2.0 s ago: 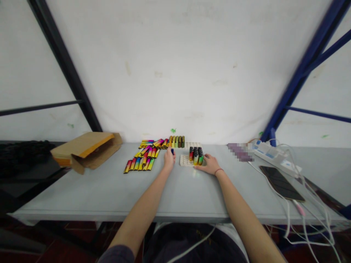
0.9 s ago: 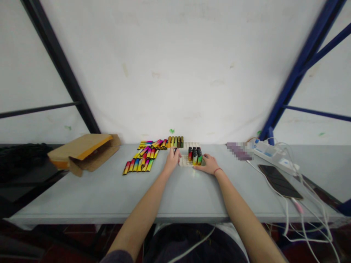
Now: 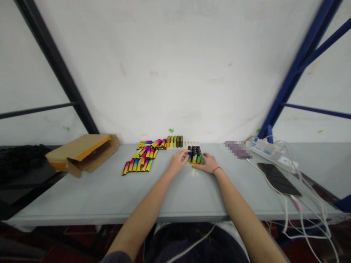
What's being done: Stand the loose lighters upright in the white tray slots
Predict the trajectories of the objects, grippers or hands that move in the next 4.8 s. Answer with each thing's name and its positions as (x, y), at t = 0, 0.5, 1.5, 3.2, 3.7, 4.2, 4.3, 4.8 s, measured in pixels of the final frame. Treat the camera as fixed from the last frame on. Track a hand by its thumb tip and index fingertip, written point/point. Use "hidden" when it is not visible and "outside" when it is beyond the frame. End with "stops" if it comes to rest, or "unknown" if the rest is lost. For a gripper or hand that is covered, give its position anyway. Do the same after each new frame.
red and yellow lighter: hidden hidden (161, 149) (170, 153) (184, 152) (189, 158) stops
left hand: (189, 156)/(190, 153) (149, 152)/(147, 150) (163, 144)/(162, 144) (168, 147)/(172, 153) (187, 154)/(185, 152) (191, 158)/(189, 156) stops

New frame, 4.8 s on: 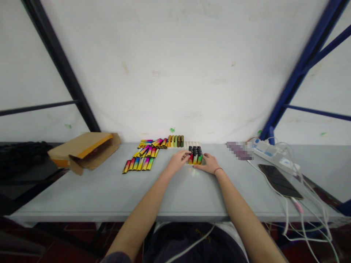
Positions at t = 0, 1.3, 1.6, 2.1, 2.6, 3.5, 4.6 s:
green and yellow lighter: (150, 164) (167, 171) (176, 161) (175, 156) (176, 152) hidden (173, 152)
purple and yellow lighter: (146, 164) (162, 170) (172, 161) (172, 155) (169, 155) (164, 154) (164, 154)
amber and yellow lighter: (140, 164) (158, 168) (168, 159) (168, 153) hidden hidden hidden
blue and yellow lighter: (136, 164) (155, 166) (166, 157) (164, 152) hidden hidden hidden
red and yellow lighter: (132, 164) (148, 167) (162, 157) (160, 153) hidden hidden hidden
orange-red and yellow lighter: (127, 167) (142, 172) (156, 160) (157, 154) stops
left hand: (191, 157)/(191, 155) (165, 172)/(160, 164) (176, 162)/(170, 156) (175, 156)/(170, 151) (179, 154)/(175, 153) unknown

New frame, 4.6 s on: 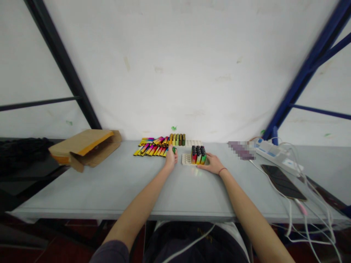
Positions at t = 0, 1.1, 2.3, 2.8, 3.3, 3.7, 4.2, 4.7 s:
green and yellow lighter: (174, 150) (182, 147) (189, 151) stops
purple and yellow lighter: (165, 152) (165, 152) hidden (178, 153) (176, 146) (175, 149) stops
left hand: (172, 143)/(175, 152) (184, 148)/(184, 146) (184, 148)/(185, 144) (179, 154)/(178, 154) (179, 146)/(179, 145) (180, 146)/(179, 152) stops

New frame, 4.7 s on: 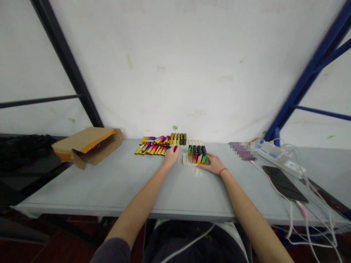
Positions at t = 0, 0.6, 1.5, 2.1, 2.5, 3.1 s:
purple and yellow lighter: (175, 149) (177, 147) (185, 148) (189, 151) stops
left hand: (179, 147)/(179, 152) (180, 148)/(177, 145) (186, 149)/(188, 146) (187, 152)/(190, 147) (177, 147)/(178, 144) (173, 153)/(174, 152)

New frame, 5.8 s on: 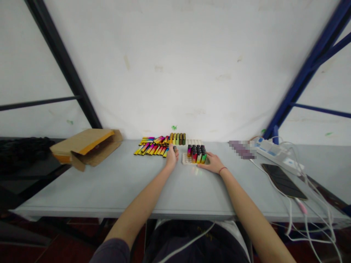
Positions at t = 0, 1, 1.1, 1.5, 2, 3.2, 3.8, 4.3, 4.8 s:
blue and yellow lighter: hidden (166, 152) (166, 152) (171, 152) (175, 152) hidden (172, 150) (175, 150) (178, 150)

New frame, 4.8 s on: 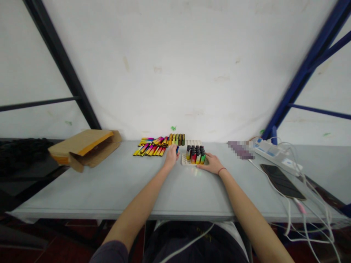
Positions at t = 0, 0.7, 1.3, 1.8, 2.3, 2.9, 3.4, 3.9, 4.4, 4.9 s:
blue and yellow lighter: (177, 150) (187, 153) (189, 157) stops
red and yellow lighter: (162, 152) (162, 152) (167, 152) (171, 151) (171, 146) (171, 146) (171, 146) (171, 146) (172, 146) (186, 154)
left hand: (174, 142)/(177, 149) (188, 153)/(188, 152) (175, 148)/(176, 146) (171, 152)/(170, 150) (176, 145)/(175, 145) unknown

